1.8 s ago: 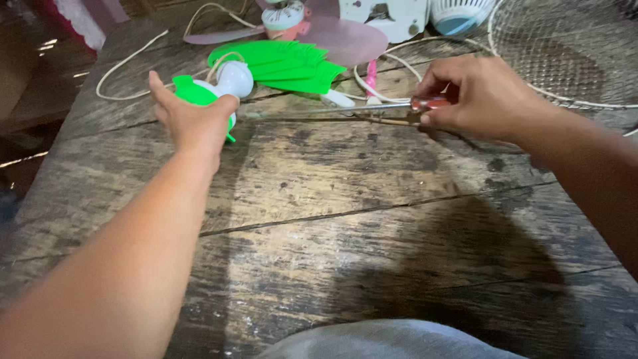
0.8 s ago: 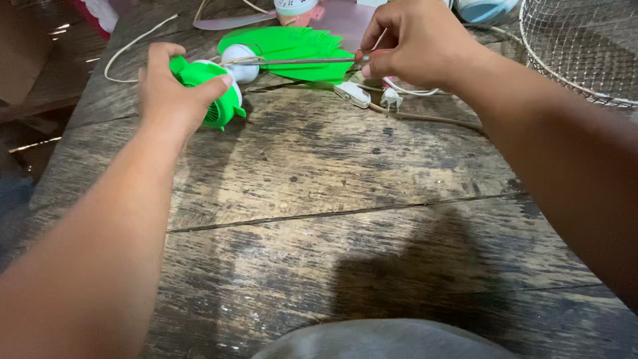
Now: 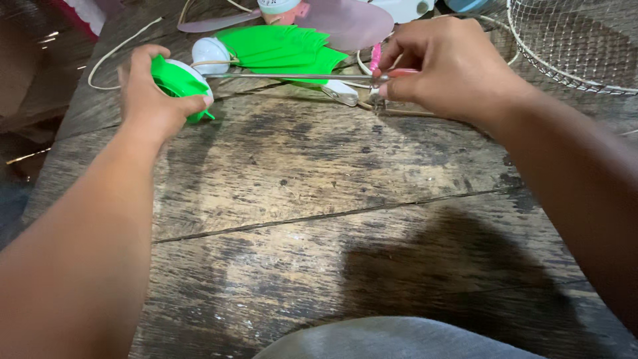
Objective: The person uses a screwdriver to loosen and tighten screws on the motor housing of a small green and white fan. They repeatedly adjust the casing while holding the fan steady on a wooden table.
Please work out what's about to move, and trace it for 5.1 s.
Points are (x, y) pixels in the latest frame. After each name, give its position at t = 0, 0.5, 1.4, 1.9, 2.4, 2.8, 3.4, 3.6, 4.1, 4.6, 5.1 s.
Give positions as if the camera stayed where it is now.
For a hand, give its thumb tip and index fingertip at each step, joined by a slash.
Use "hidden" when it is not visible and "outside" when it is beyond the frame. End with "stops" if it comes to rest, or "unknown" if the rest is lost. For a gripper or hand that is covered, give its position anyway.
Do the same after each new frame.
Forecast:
green and white fan motor housing with cord: (190, 80) (190, 79) (208, 80) (211, 84) (210, 85) (202, 78) (209, 82) stops
long screwdriver with red handle: (334, 77) (328, 75) (308, 80) (355, 87) (359, 97) (353, 97) (356, 109) stops
left hand: (205, 106)/(165, 55) (205, 105)/(158, 55) (227, 109)/(180, 68) (221, 124)/(202, 81) (211, 83)/(184, 68) (205, 95)/(176, 56) (215, 94)/(187, 56) stops
right hand: (382, 90)/(383, 64) (378, 88)/(379, 69) (347, 100)/(354, 71) (420, 110)/(416, 89) (420, 122)/(416, 97) (420, 127)/(421, 101) (420, 133)/(419, 114) (419, 138)/(417, 116) (414, 140)/(415, 124) stops

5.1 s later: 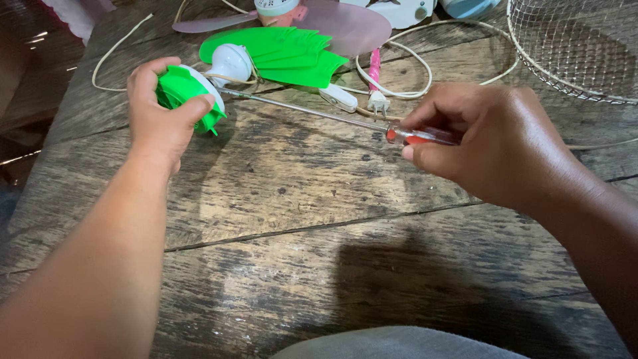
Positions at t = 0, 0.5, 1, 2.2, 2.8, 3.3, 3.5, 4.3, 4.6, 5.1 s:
green and white fan motor housing with cord: (200, 91) (200, 90) (200, 90) (202, 94) (200, 99) (228, 106) (234, 105) (225, 112) (295, 119) (332, 114)
long screwdriver with red handle: (351, 122) (350, 122) (345, 114) (347, 116) (383, 110) (416, 78) (400, 96) (396, 116) stops
left hand: (209, 103)/(178, 64) (208, 102)/(178, 63) (206, 101)/(180, 64) (206, 100)/(172, 70) (213, 91)/(169, 78) (226, 114)/(210, 109) (195, 112)/(194, 109) (126, 51)/(136, 62) (103, 83)/(109, 89) (232, 103)/(231, 69)
right hand: (413, 150)/(413, 131) (409, 149)/(415, 131) (407, 131)/(413, 112) (411, 120)/(421, 126) (431, 122)/(432, 129) (458, 116)/(484, 86) (437, 113)/(452, 77) (218, 151)/(227, 77) (303, 167)/(305, 82) (348, 158)/(352, 74)

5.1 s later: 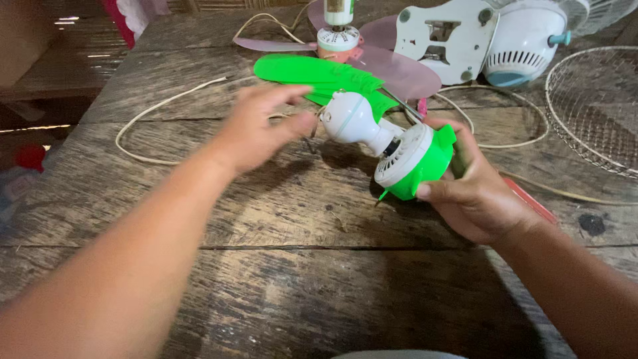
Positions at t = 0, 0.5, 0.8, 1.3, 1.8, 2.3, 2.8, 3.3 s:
green and white fan motor housing with cord: (394, 151) (389, 154) (390, 151) (395, 152) (395, 147) (399, 147) (362, 142) (360, 141)
left hand: (309, 123)/(306, 92) (348, 112)/(337, 121) (341, 111)/(348, 99) (347, 119)/(354, 90) (361, 121)/(357, 93) (360, 137)/(361, 81) (369, 137)/(372, 71) (359, 147)/(336, 84)
right hand: (419, 192)/(425, 121) (406, 203)/(420, 127) (415, 191)/(420, 129) (425, 186)/(423, 125) (419, 191)/(424, 120) (461, 133)/(404, 138) (423, 157)/(408, 151) (367, 180)/(378, 129)

